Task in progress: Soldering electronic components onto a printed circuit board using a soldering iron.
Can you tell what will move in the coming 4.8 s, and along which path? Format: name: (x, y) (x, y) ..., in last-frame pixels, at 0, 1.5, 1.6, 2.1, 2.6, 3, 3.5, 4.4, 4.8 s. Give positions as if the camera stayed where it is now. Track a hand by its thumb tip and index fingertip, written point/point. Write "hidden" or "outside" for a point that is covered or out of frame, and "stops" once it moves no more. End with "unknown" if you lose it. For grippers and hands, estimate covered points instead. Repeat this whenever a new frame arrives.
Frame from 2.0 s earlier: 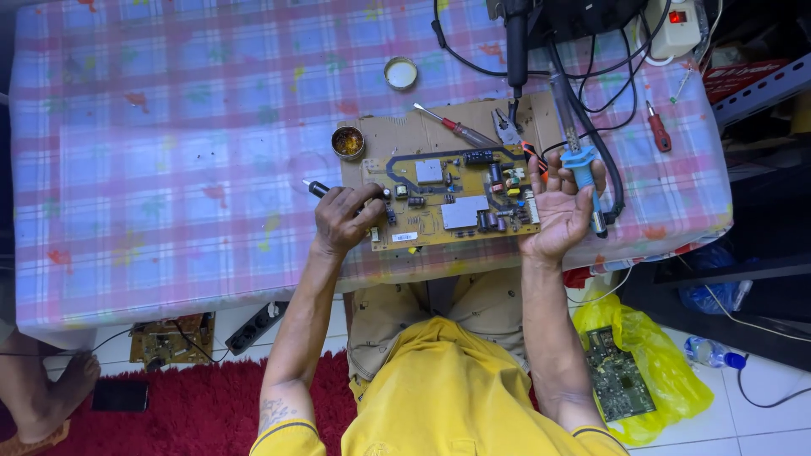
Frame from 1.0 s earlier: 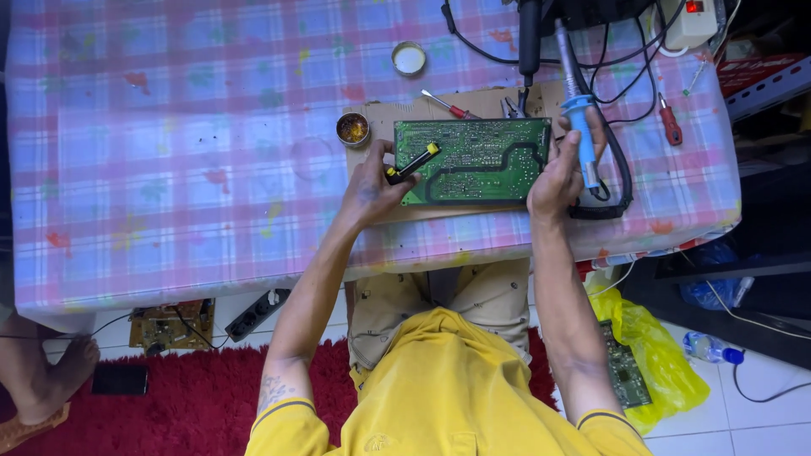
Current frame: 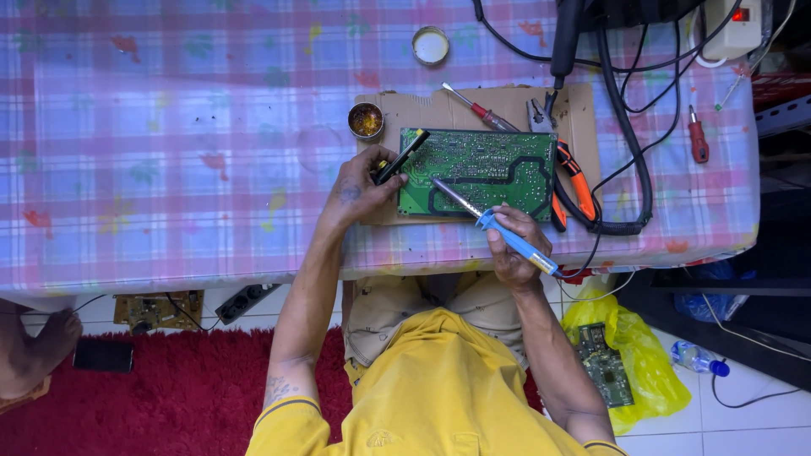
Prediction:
black and yellow desoldering pump: (398, 160) (401, 159) (401, 157) (400, 157) (401, 158) (377, 140) (365, 167) (377, 143) (389, 139)
left hand: (403, 178)/(397, 163) (402, 178)/(396, 163) (403, 178)/(397, 163) (404, 176)/(397, 163) (404, 177)/(398, 162) (373, 157)/(389, 159) (333, 196)/(386, 180) (362, 133)/(376, 125) (375, 127)/(386, 117)
right hand: (489, 229)/(496, 218) (485, 234)/(482, 227) (480, 235)/(478, 227) (487, 236)/(484, 229) (484, 238)/(480, 234) stops

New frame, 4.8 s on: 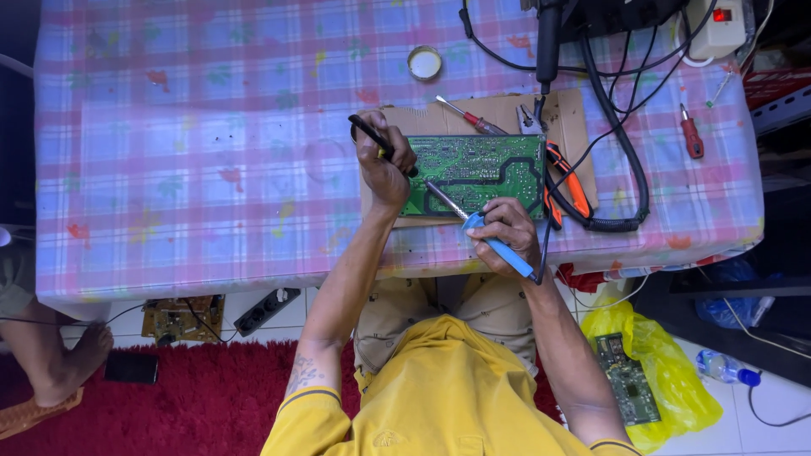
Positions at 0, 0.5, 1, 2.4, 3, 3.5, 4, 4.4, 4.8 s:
blue-handled soldering iron: (476, 224) (475, 224) (496, 221) (487, 225) stops
black and yellow desoldering pump: (383, 146) (389, 146) (388, 160) (374, 163) stops
left hand: (369, 135)/(380, 126) (379, 141)/(392, 130) (387, 167)/(402, 158) (360, 159)/(383, 163) (357, 162)/(385, 167) stops
right hand: (473, 237)/(469, 235) (474, 237)/(470, 235) (498, 230)/(492, 225) (484, 233)/(483, 228) stops

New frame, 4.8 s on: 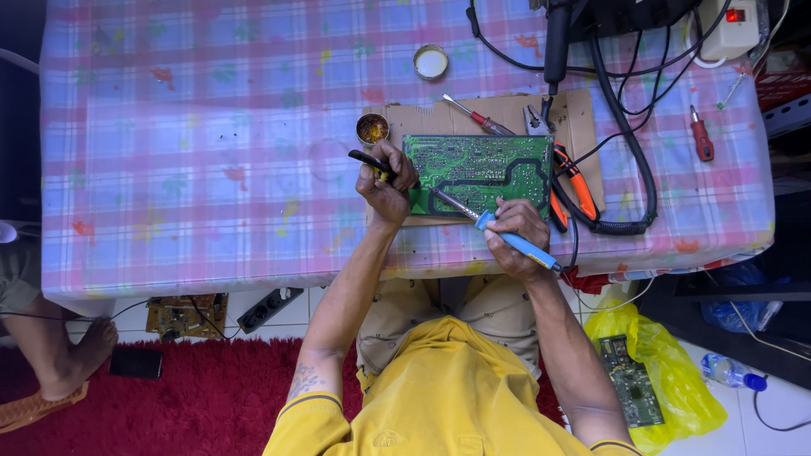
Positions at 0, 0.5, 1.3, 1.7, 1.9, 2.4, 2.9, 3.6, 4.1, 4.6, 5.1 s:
blue-handled soldering iron: (489, 223) (488, 222) (487, 220) (487, 220) (510, 224) (497, 204) (501, 205) (499, 204) (499, 201) (494, 207) (469, 225)
black and yellow desoldering pump: (381, 167) (385, 165) (399, 152) (399, 151) (421, 177) (365, 143) (352, 155) (383, 163) (383, 167) stops
left hand: (360, 166)/(395, 168) (363, 163)/(398, 164) (384, 147)/(412, 149) (385, 150)/(415, 153) (406, 178)/(436, 173) (364, 147)/(371, 126) (311, 160)/(362, 170) (359, 162)/(400, 170) (353, 172)/(402, 173) stops
right hand: (487, 230)/(487, 227) (485, 230)/(485, 227) (486, 229)/(486, 228) (486, 228)/(487, 228) (516, 228)/(514, 220) (491, 211)/(505, 200) (499, 210)/(508, 205) (499, 210)/(505, 204) (499, 206)/(505, 200) (493, 213)/(498, 206) (461, 235)/(466, 229)

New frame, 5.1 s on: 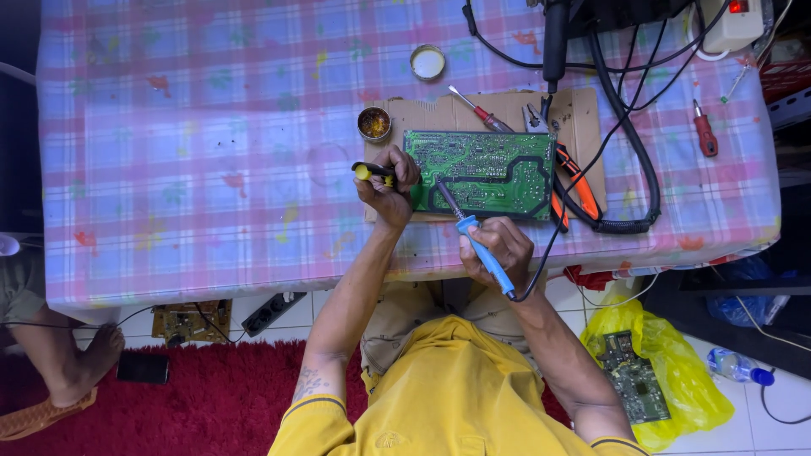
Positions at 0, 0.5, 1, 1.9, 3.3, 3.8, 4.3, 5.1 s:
blue-handled soldering iron: (470, 229) (471, 226) (480, 211) (508, 169) (505, 171) stops
black and yellow desoldering pump: (379, 175) (378, 175) (377, 175) (378, 175) (379, 176) (384, 180) (388, 169) (392, 148)
left hand: (352, 181)/(401, 178) (351, 180)/(402, 177) (351, 182)/(400, 179) (352, 182)/(401, 180) (353, 184)/(401, 178) (357, 192)/(407, 182) (356, 185)/(413, 179) (381, 144)/(404, 150)
right hand: (462, 239)/(468, 233) (470, 231)/(468, 231) (476, 216)/(479, 214) (515, 156)/(516, 159) (510, 161)/(511, 163) (504, 168)/(509, 168) stops

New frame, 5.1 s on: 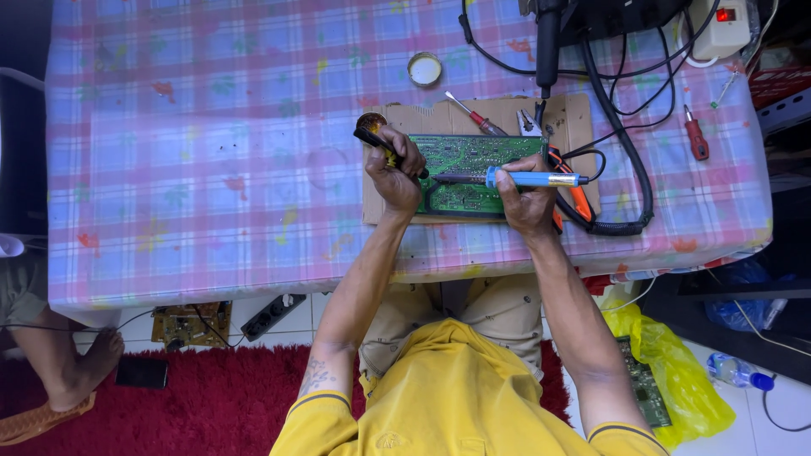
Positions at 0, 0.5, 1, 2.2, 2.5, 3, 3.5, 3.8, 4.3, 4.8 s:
blue-handled soldering iron: (499, 177) (499, 178) (523, 183) (494, 186) stops
black and yellow desoldering pump: (388, 151) (391, 152) (383, 186) (374, 183) (379, 179) (383, 183) (382, 183) (379, 182) (383, 178) (385, 172)
left hand: (376, 147)/(399, 153) (379, 148)/(403, 153) (364, 197)/(404, 176) (357, 186)/(391, 197) (372, 177)/(396, 188) (373, 180)/(399, 190) (375, 180)/(399, 191) (370, 181)/(397, 189) (375, 177)/(400, 187) (371, 171)/(399, 181)
right hand: (501, 170)/(506, 172) (499, 172)/(506, 172) (535, 173)/(538, 177) (500, 179)/(504, 180) (495, 185)/(500, 184) (492, 187)/(495, 189) (495, 180)/(500, 183) (500, 174)/(504, 180) stops

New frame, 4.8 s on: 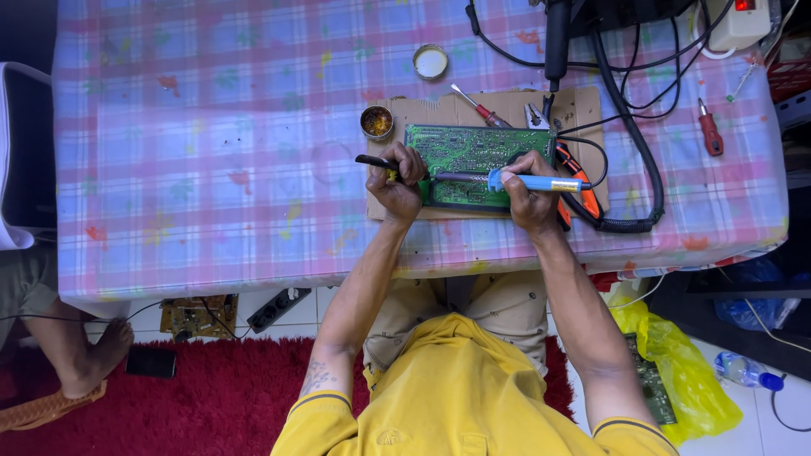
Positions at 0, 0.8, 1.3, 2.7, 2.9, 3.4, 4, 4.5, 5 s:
blue-handled soldering iron: (501, 180) (511, 183) (492, 192) (484, 190) stops
black and yellow desoldering pump: (389, 166) (356, 170) (375, 176) (383, 176) (382, 176) (383, 176) (375, 154) (373, 141) (387, 136)
left hand: (375, 165)/(403, 176) (344, 174)/(373, 167) (350, 187)/(397, 183) (359, 184)/(405, 182) (358, 181)/(404, 181) (359, 184)/(405, 182) (343, 167)/(394, 169) (339, 143)/(391, 159) (375, 129)/(397, 136)
right hand: (508, 171)/(512, 176) (520, 173)/(522, 177) (492, 188)/(498, 191) (484, 185)/(496, 194) (484, 184)/(494, 193) (481, 182)/(492, 188) (486, 186)/(497, 196) stops

